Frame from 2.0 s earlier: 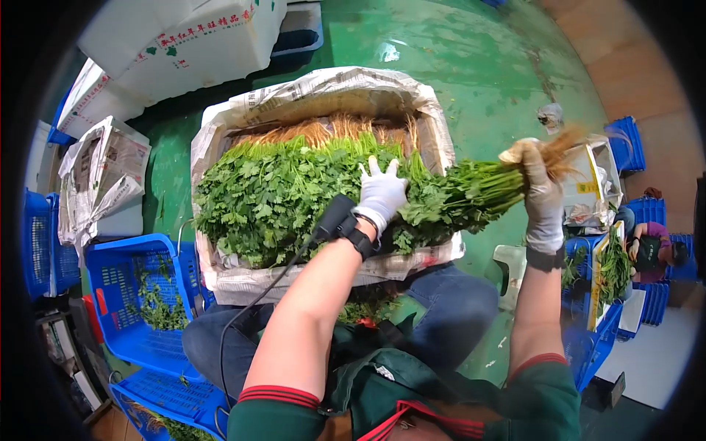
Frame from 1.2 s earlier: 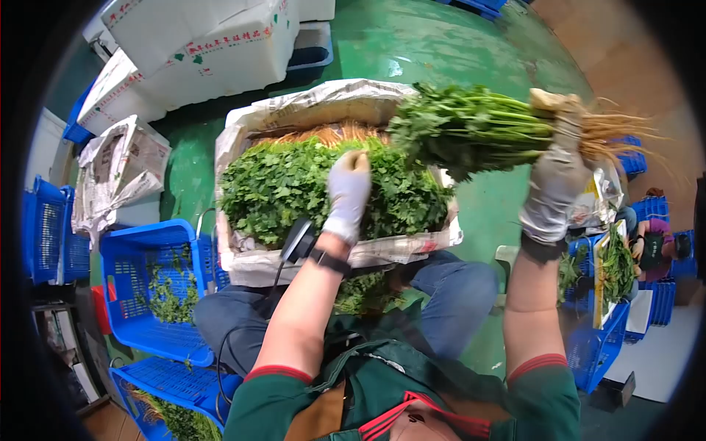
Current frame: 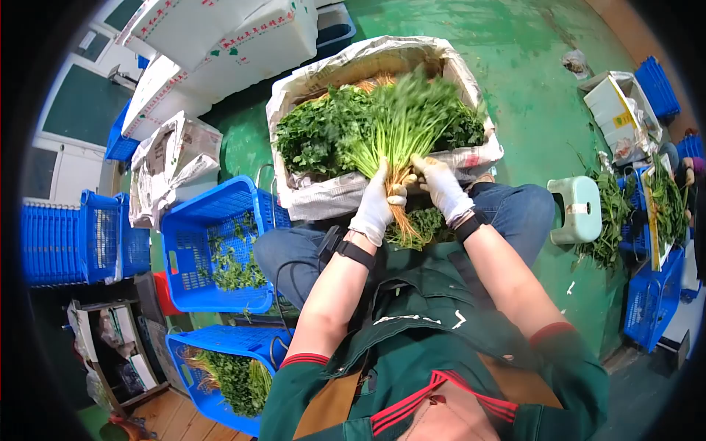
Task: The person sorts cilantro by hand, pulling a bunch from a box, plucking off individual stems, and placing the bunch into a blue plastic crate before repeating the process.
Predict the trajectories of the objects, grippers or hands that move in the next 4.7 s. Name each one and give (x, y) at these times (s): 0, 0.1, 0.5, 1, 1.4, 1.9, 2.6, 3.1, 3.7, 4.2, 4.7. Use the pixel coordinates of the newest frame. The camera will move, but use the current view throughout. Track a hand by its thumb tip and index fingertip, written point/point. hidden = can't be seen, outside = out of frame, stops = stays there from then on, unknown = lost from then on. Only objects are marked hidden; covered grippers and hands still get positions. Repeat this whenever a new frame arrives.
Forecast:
cilantro bunch: (399, 141) (397, 141) (392, 155) (393, 159) (394, 160) (389, 163) (385, 160) (383, 161) (378, 162) (375, 161) (370, 160)
left hand: (387, 161)/(407, 168) (398, 168)/(409, 172) (388, 179)/(406, 178) (401, 183)/(411, 183) (403, 186)/(412, 184) (399, 187)/(408, 185) (394, 185)/(401, 185) (402, 186)/(406, 183) (403, 186)/(405, 186) (397, 183)/(403, 183) (398, 184)/(401, 181)
right hand: (416, 152)/(411, 160) (416, 156)/(412, 163) (421, 167)/(426, 174) (414, 173)/(421, 184) (414, 176)/(421, 183) (459, 180)/(459, 186) (432, 161)/(434, 163) (410, 178)/(416, 176) (410, 174)/(427, 173) (407, 185)/(405, 185) (406, 150)/(405, 146)

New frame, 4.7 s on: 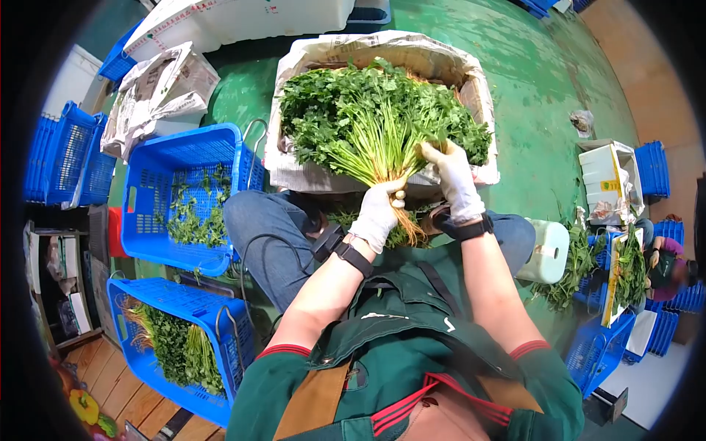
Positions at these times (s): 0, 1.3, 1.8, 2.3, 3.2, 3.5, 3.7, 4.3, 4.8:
left hand: (401, 179)/(404, 176) (396, 177)/(398, 177) (395, 177)/(400, 178) (390, 164)/(395, 166) (393, 176)/(396, 175) (393, 176)/(399, 176) (393, 175)/(400, 178) (392, 175)/(399, 177) (383, 171)/(392, 173)
right hand: (423, 147)/(421, 144) (425, 121)/(428, 118) (399, 128)/(413, 128) (407, 162)/(407, 161) (429, 154)/(431, 154) (431, 139)/(434, 140) (463, 141)/(456, 142) (402, 158)/(410, 155) (416, 201)/(421, 206)

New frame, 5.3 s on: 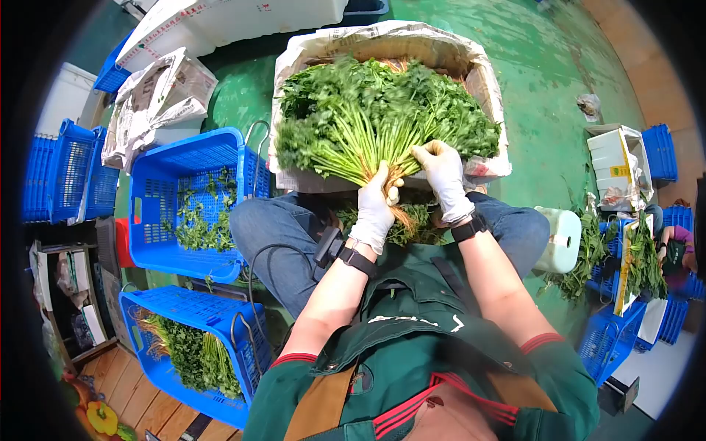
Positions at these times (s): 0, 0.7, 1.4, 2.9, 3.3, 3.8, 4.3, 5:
cilantro bunch: (378, 139) (380, 143) (382, 143) (376, 147) (381, 148) (378, 146) (382, 144) (401, 140)
left hand: (383, 165)/(392, 169) (391, 171)/(401, 172) (389, 166)/(401, 169) (377, 163)/(400, 169) (373, 161)/(396, 165) (379, 164)/(401, 170) (384, 163)/(399, 171) (404, 191)/(410, 189)
right hand: (412, 147)/(420, 156) (388, 137)/(398, 131) (403, 183)/(401, 178) (396, 164)/(394, 154) (416, 186)/(419, 190) (410, 156)/(406, 145) (405, 171)/(406, 170) (409, 160)/(419, 169)

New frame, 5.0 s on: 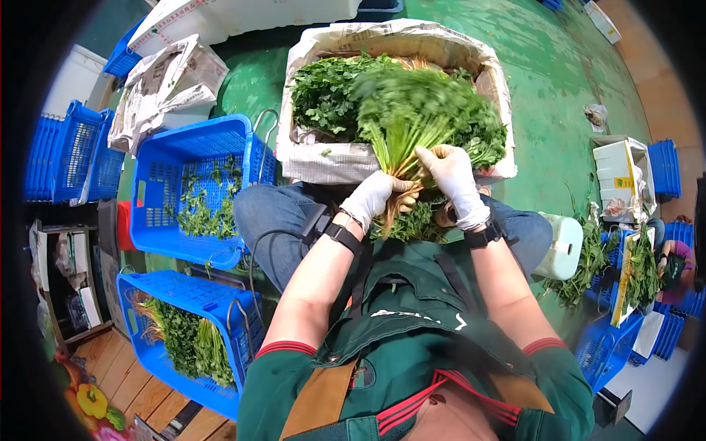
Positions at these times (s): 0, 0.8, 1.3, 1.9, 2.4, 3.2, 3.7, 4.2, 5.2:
cilantro bunch: (410, 135) (408, 132) (398, 142) (391, 147) (386, 141) (385, 138) (392, 139) (384, 141) (385, 141)
left hand: (410, 185)/(416, 184) (401, 166)/(411, 177) (398, 168)/(406, 175) (411, 175)/(414, 179) (400, 169)/(405, 172) (382, 155)/(399, 166) (393, 155)/(402, 167) (387, 153)/(399, 162) (392, 160)/(401, 169)
right hand: (418, 154)/(426, 164) (416, 168)/(412, 154) (434, 162)/(432, 152) (416, 131)/(429, 130) (404, 148)/(404, 154) (414, 131)/(412, 136) (414, 150)/(421, 144) (414, 126)/(413, 129) (413, 140)/(422, 128)

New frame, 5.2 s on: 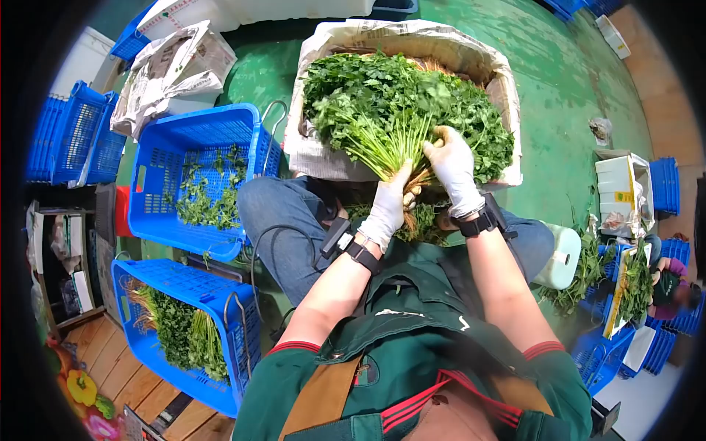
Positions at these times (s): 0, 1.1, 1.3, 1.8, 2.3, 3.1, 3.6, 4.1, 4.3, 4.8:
cilantro bunch: (399, 141) (402, 139) (409, 138) (408, 140) (400, 139) (421, 120) (426, 118) (433, 131) (436, 131) (547, 55)
left hand: (405, 161)/(413, 170) (416, 167)/(421, 172) (422, 172)/(427, 169) (424, 167)/(425, 172) (421, 161)/(424, 173) (423, 163)/(422, 156) (417, 171)/(416, 169) (430, 163)/(431, 170) (440, 159)/(438, 161) (521, 93)/(516, 43)
right hand: (427, 142)/(436, 131) (423, 158)/(422, 164) (418, 188)/(409, 181) (437, 141)/(430, 141) (412, 131)/(416, 118) (401, 151)/(415, 138) (417, 141)/(422, 141) (446, 162)/(447, 163) (449, 225)/(451, 216) (555, 81)/(503, 55)

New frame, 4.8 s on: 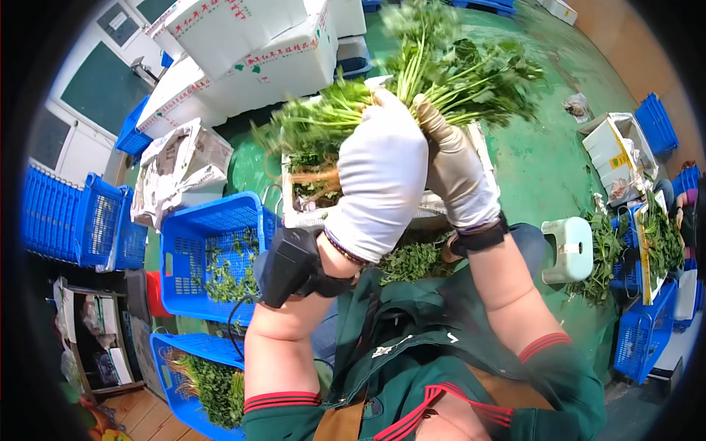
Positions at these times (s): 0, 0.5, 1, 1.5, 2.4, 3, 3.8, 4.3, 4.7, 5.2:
cilantro bunch: (408, 88) (400, 191) (399, 189) (399, 189) (398, 187) (384, 185) stops
left hand: (395, 133)/(375, 97) (406, 227)/(388, 217) (399, 210)/(409, 212) (407, 210)/(415, 214) (405, 212)/(410, 219) (399, 206)/(406, 212) (403, 212)/(410, 211) (398, 207)/(402, 213) (398, 208)/(400, 213) (393, 211)/(398, 213)
right hand: (424, 104)/(384, 105) (411, 210)/(398, 212) (407, 202)/(401, 210) (418, 197)/(432, 205) (415, 233)/(417, 233) (411, 182)/(414, 184) (410, 188)/(410, 189) (415, 191)/(420, 191) (420, 182)/(421, 184) (403, 209)/(397, 206)

